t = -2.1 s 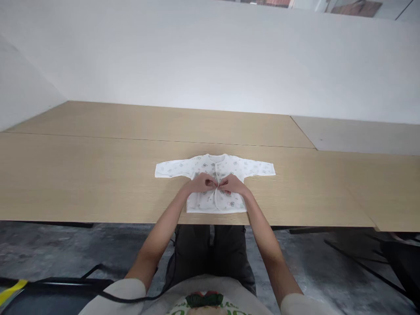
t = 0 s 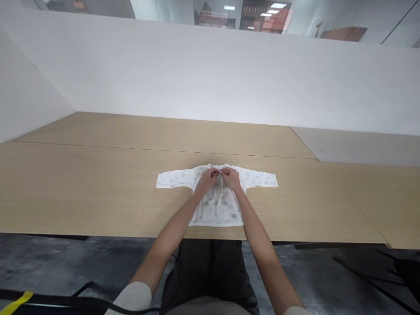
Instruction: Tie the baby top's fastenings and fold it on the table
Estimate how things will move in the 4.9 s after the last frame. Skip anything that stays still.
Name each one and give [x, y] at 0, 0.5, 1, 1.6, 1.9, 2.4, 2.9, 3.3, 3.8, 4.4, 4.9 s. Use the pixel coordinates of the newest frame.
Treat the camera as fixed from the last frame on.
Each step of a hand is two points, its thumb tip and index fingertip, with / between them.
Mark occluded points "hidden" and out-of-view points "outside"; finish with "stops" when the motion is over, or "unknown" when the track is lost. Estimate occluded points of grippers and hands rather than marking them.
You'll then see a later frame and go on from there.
left hand: [217, 174]/[220, 173] [216, 173]/[219, 171] [216, 174]/[219, 171] [216, 183]/[218, 186] [219, 185]/[221, 186] [219, 183]/[220, 183] [221, 182]/[220, 179] [219, 184]/[220, 180] [220, 182]/[215, 178] [217, 185]/[217, 186] [218, 198]/[218, 200]
right hand: [222, 174]/[219, 172] [221, 175]/[219, 172] [221, 175]/[220, 174] [220, 181]/[225, 188] [222, 186]/[227, 188] [223, 184]/[221, 187] [223, 186]/[218, 184] [223, 186]/[220, 186] [222, 186]/[222, 188] [222, 186]/[223, 187] [219, 190]/[221, 194]

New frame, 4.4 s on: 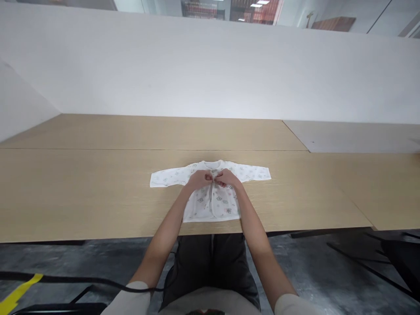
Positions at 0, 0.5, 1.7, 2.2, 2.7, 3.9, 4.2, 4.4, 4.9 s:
white patterned baby top: [212, 190] [212, 188] [213, 189] [212, 189] [213, 189] [217, 181] [219, 185] [216, 191] [216, 196]
left hand: [211, 181]/[211, 182] [212, 193]/[213, 196] [215, 191]/[214, 189] [213, 192]/[215, 192] [207, 193]/[205, 180] [164, 191]/[169, 187] [166, 206]/[169, 198] [162, 205]/[164, 202] [157, 197]/[156, 192]
right hand: [216, 181]/[218, 183] [213, 186]/[216, 190] [213, 194]/[212, 188] [214, 192]/[215, 192] [216, 195]/[215, 197] [281, 180]/[280, 180] [287, 189]/[283, 185] [286, 193]/[284, 189] [285, 195]/[281, 189]

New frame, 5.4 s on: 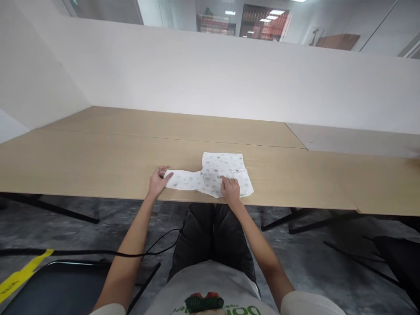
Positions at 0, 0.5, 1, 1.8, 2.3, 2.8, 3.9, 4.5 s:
left hand: [172, 173]/[167, 168] [211, 163]/[211, 159] [213, 185]/[216, 184] [200, 193]/[206, 192] [195, 183]/[200, 182] [200, 156]/[201, 157] [202, 157]/[201, 155] [198, 157]/[200, 160]
right hand: [223, 182]/[218, 177] [234, 225]/[229, 223] [254, 201]/[250, 197] [253, 196]/[250, 195] [253, 184]/[252, 181] [238, 163]/[237, 164] [242, 160]/[241, 161] [244, 159]/[242, 162]

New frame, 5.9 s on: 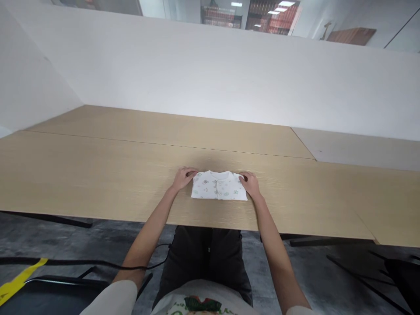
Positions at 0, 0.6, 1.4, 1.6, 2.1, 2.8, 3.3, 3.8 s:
white patterned baby top: [219, 186] [219, 186] [218, 185] [221, 184] [221, 187] [212, 200] [217, 187] [216, 189]
left hand: [197, 173]/[199, 173] [198, 173]/[199, 173] [200, 175]/[199, 174] [200, 174]/[199, 174] [193, 154]/[190, 150] [179, 178]/[175, 176] [206, 166]/[207, 165] [217, 170]/[218, 171]
right hand: [240, 177]/[238, 177] [240, 176]/[238, 177] [240, 176]/[238, 177] [247, 171]/[245, 172] [265, 161]/[264, 163] [264, 189]/[262, 185] [233, 167]/[229, 166] [222, 171]/[219, 170]

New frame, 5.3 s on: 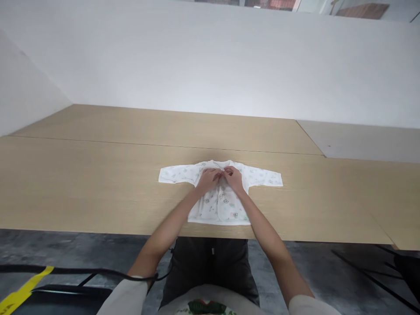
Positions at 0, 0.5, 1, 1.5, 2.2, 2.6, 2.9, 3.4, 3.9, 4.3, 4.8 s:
left hand: [218, 176]/[223, 175] [219, 182]/[222, 181] [220, 180]/[221, 181] [221, 182]/[222, 181] [219, 193]/[218, 193] [220, 195]/[221, 193] [221, 193]/[221, 191] [222, 195]/[221, 192] [222, 198]/[223, 194] [222, 197]/[223, 194] [215, 178]/[217, 178]
right hand: [224, 172]/[223, 170] [225, 181]/[221, 178] [224, 182]/[224, 178] [224, 181]/[224, 177] [224, 192]/[222, 192] [225, 196]/[222, 195] [225, 195]/[223, 194] [225, 196]/[223, 195] [225, 196]/[224, 195] [221, 194]/[222, 193] [241, 182]/[241, 177]

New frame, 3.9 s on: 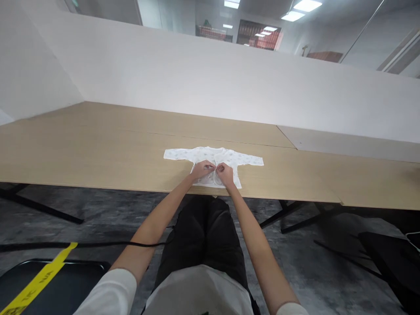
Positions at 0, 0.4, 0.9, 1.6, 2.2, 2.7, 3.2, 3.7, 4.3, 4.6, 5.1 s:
left hand: [215, 168]/[216, 168] [215, 170]/[216, 169] [210, 156]/[211, 158] [212, 154]/[216, 153] [212, 156]/[215, 156] [213, 156]/[215, 155] [213, 154]/[215, 154] [215, 154]/[216, 154] [213, 154]/[214, 156] [213, 159]/[213, 157] [213, 162]/[215, 159]
right hand: [218, 169]/[217, 169] [214, 167]/[215, 167] [230, 160]/[231, 158] [215, 155]/[214, 154] [218, 158]/[217, 153] [217, 157]/[215, 155] [217, 155]/[215, 153] [217, 156]/[216, 151] [217, 157]/[217, 155] [218, 157]/[214, 157] [215, 162]/[217, 161]

